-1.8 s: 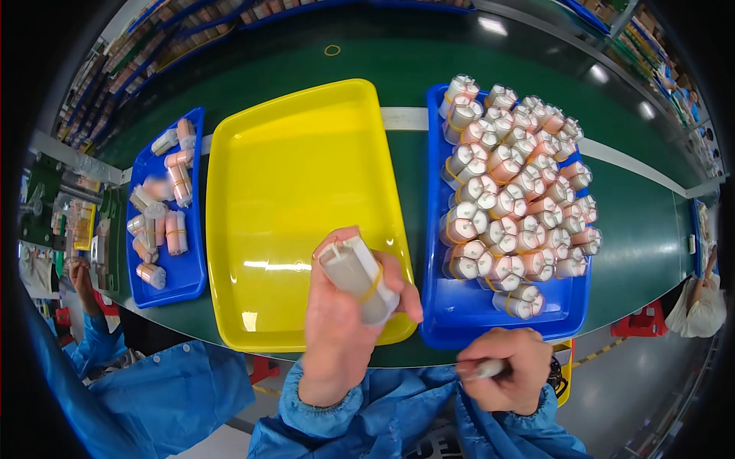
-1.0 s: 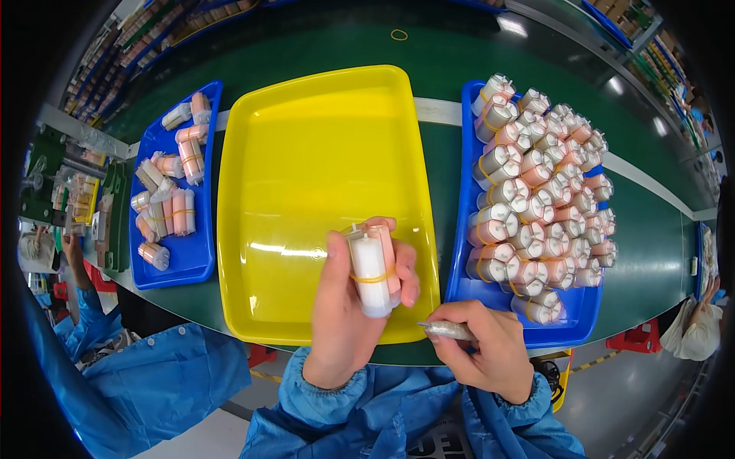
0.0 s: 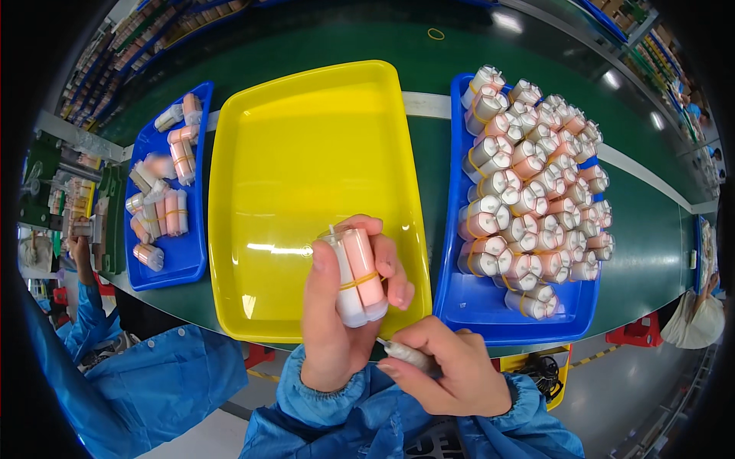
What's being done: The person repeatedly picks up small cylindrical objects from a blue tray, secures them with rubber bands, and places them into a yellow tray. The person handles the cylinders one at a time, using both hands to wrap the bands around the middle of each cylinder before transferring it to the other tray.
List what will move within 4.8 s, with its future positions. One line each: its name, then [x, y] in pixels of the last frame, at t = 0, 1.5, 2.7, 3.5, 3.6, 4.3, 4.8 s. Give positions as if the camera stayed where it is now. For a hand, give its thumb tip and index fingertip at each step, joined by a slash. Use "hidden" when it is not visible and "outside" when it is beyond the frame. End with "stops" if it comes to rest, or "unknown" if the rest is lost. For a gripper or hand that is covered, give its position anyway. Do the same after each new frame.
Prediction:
banded bundle of pink, white and grey tubes: [355, 277] [307, 299] [305, 300] [295, 310] [296, 310] [297, 288] [365, 315]
small pointed tool with taped handle: [408, 355] [377, 351] [374, 345] [370, 345] [370, 346] [399, 385] [421, 341]
left hand: [297, 236]/[375, 226] [241, 300]/[302, 235] [298, 317]/[294, 242] [269, 342]/[271, 244] [271, 341]/[271, 243] [231, 261]/[317, 227] [339, 300]/[391, 265]
right hand: [385, 374]/[394, 343] [365, 371]/[360, 344] [362, 364]/[360, 349] [357, 359]/[357, 355] [357, 360]/[358, 355] [371, 408]/[385, 374] [376, 351]/[378, 276]

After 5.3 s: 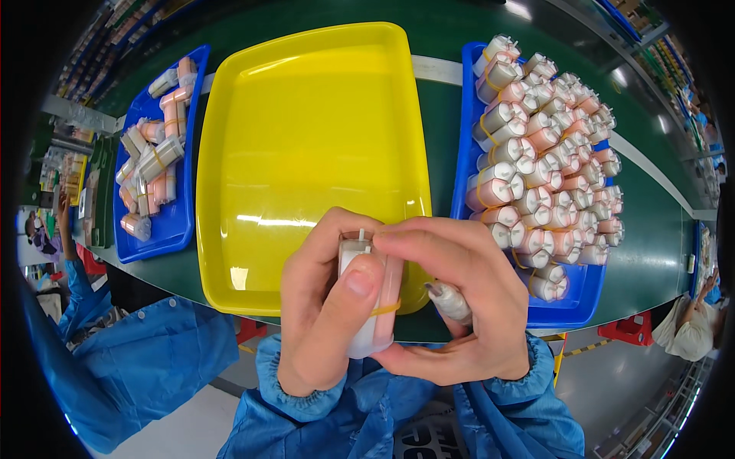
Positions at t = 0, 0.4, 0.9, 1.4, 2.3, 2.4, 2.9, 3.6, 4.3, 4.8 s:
banded bundle of pink, white and grey tubes: [372, 295] [376, 293] [347, 255] [339, 267] [403, 270] [400, 270] [393, 284] [412, 312] [426, 328] [634, 315]
small pointed tool with taped handle: [449, 302] [456, 305] [458, 313] [461, 311] [441, 310] [439, 311] [436, 326] [471, 265] [469, 297] [671, 309]
left hand: [359, 265]/[390, 243] [391, 279]/[360, 225] [298, 267]/[367, 195] [275, 204]/[386, 231] [416, 341]/[384, 208] [414, 328]/[383, 209] [398, 344]/[385, 222] [435, 355]/[395, 248] [441, 345]/[419, 279] [419, 289]/[410, 226]
right hand: [381, 339]/[392, 242] [384, 339]/[399, 245] [374, 342]/[410, 226] [379, 351]/[412, 235] [433, 224]/[383, 270] [432, 228]/[377, 268] [430, 245]/[360, 275] [448, 305]/[402, 242] [420, 333]/[401, 276] [645, 333]/[645, 288]

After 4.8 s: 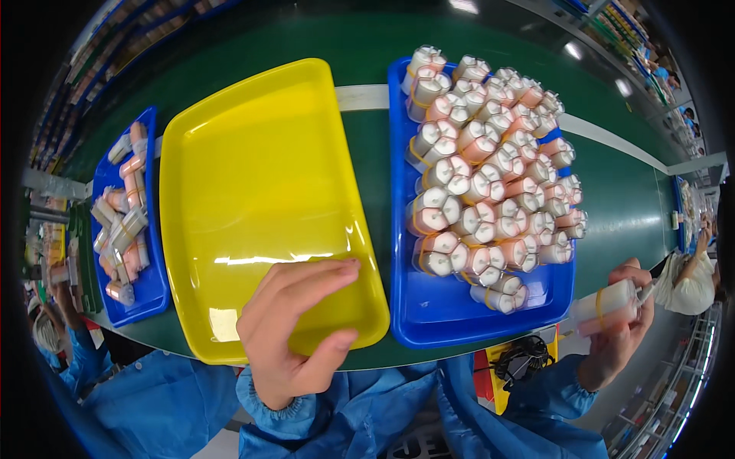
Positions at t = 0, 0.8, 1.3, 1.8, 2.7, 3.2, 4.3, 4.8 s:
banded bundle of pink, white and grey tubes: [604, 308] [538, 288] [577, 324] [574, 337] [545, 265] stops
small pointed tool with taped handle: [645, 294] [565, 302] hidden hidden [561, 291] [416, 399] hidden hidden
left hand: [363, 327]/[344, 272] [346, 304]/[347, 280] [350, 288]/[354, 272] [350, 289]/[355, 270] [322, 416]/[320, 386] [306, 341]/[308, 343] [295, 360]/[298, 362] [188, 378]/[191, 372]
right hand: [616, 327]/[616, 275] [529, 306]/[554, 272] [587, 292]/[531, 323] [608, 318]/[538, 317] [543, 285]/[572, 259] [398, 398]/[408, 391] [485, 330]/[482, 322] [485, 320]/[481, 311]

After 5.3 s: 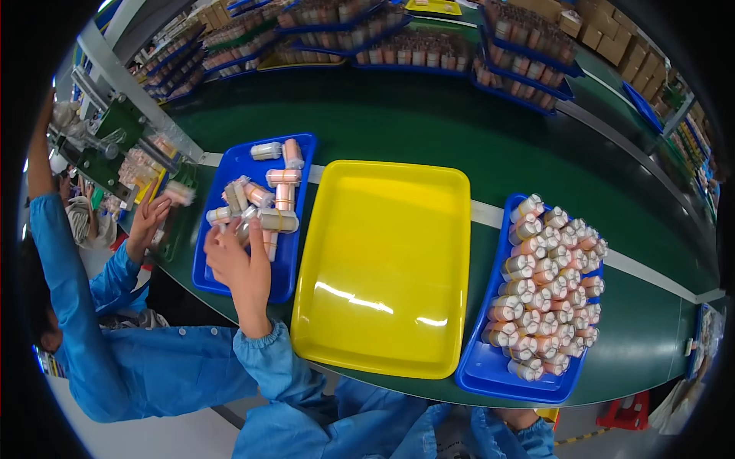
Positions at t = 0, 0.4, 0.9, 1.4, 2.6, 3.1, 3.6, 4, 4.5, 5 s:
small pointed tool with taped handle: hidden [499, 432] [461, 370] [456, 376] [458, 382] [486, 331] [476, 393] [476, 394] [486, 382] [597, 386]
banded bundle of pink, white and grey tubes: [277, 220] [281, 225] [402, 264] [414, 273] [415, 279] [456, 326] [464, 346] [463, 339] [469, 373] [584, 373]
left hand: [255, 226]/[237, 221] [294, 228]/[267, 203] [413, 277]/[390, 235] [403, 264]/[425, 242] [386, 248]/[433, 259] [441, 304]/[471, 297] [479, 372]/[474, 317] [470, 365]/[465, 310] [370, 369]/[433, 308] [394, 333]/[443, 330]
right hand: [495, 400]/[494, 390] [493, 437]/[490, 431] [447, 368]/[445, 348] [440, 372]/[440, 352] [440, 376]/[439, 354] [435, 345]/[462, 312] [474, 306]/[441, 338] [473, 305]/[443, 349] [488, 349]/[422, 391] [572, 390]/[589, 367]

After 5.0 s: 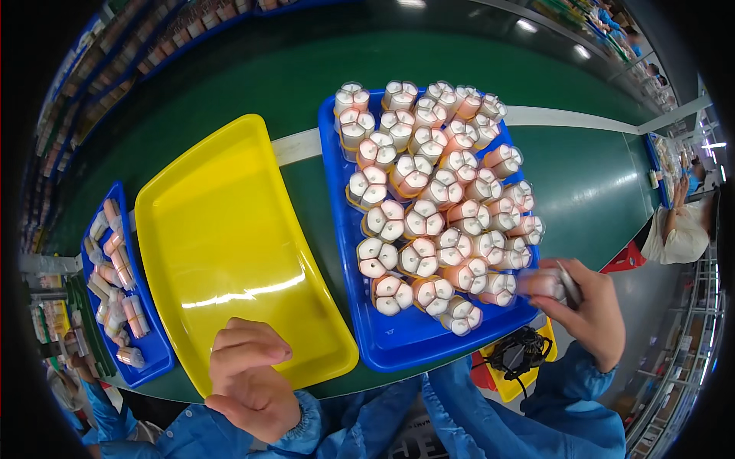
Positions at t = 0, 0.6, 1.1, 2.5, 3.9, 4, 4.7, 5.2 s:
small pointed tool with taped handle: [570, 286] [593, 321] [385, 402] [312, 316] [427, 339] [428, 337] [398, 331] [420, 346]
banded bundle of pink, white and grey tubes: [542, 283] [529, 266] stops
yellow plastic tray: [235, 255] [235, 255] [235, 255] [208, 270] [124, 338] stops
blue plastic tray: [121, 289] [121, 289] [121, 289] [132, 299] [253, 284] stops
banded bundle of pink, white and grey tubes: [136, 316] [136, 316] [136, 316] [136, 316] [333, 373] [333, 370] [299, 321] [293, 319]
left hand: [203, 404]/[279, 354] [103, 363]/[114, 344] [123, 253]/[118, 264] [111, 342]/[116, 331] [321, 399]/[327, 377] [328, 393]/[334, 366] [247, 337]/[280, 281] [244, 341]/[275, 268]
right hand: [537, 305]/[547, 266] [572, 342]/[568, 313] [362, 416]/[347, 407] [313, 328]/[312, 267] [424, 332]/[403, 314] [420, 330]/[401, 310] [374, 324]/[376, 301] [391, 323]/[386, 314]

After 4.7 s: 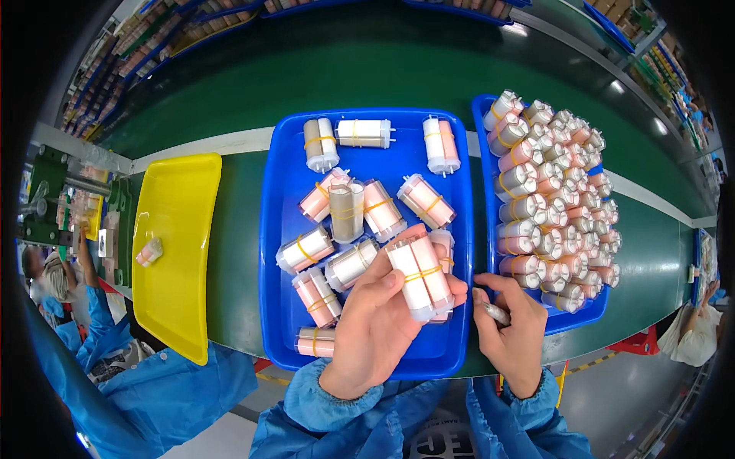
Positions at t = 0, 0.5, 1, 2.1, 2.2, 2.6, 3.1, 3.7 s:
small pointed tool with taped handle: [496, 312] [515, 327] [512, 328] [509, 326] [508, 326] [509, 325] [499, 369] [495, 382]
banded bundle of pink, white and grey tubes: [420, 277] [421, 274] [409, 291] [394, 287] [389, 289] [397, 317] [464, 298] [463, 313]
left hand: [394, 268]/[425, 230] [401, 267]/[424, 216] [363, 246]/[430, 237] [365, 264]/[415, 222] [343, 263]/[410, 231] [366, 257]/[469, 274] [478, 351]/[457, 270] [477, 369]/[459, 293]
right hand: [476, 301]/[485, 280] [493, 303]/[492, 293] [486, 306]/[488, 298] [481, 308]/[481, 298] [479, 312]/[479, 301] [456, 350]/[461, 304] [488, 246]/[448, 296] [496, 263]/[446, 305]

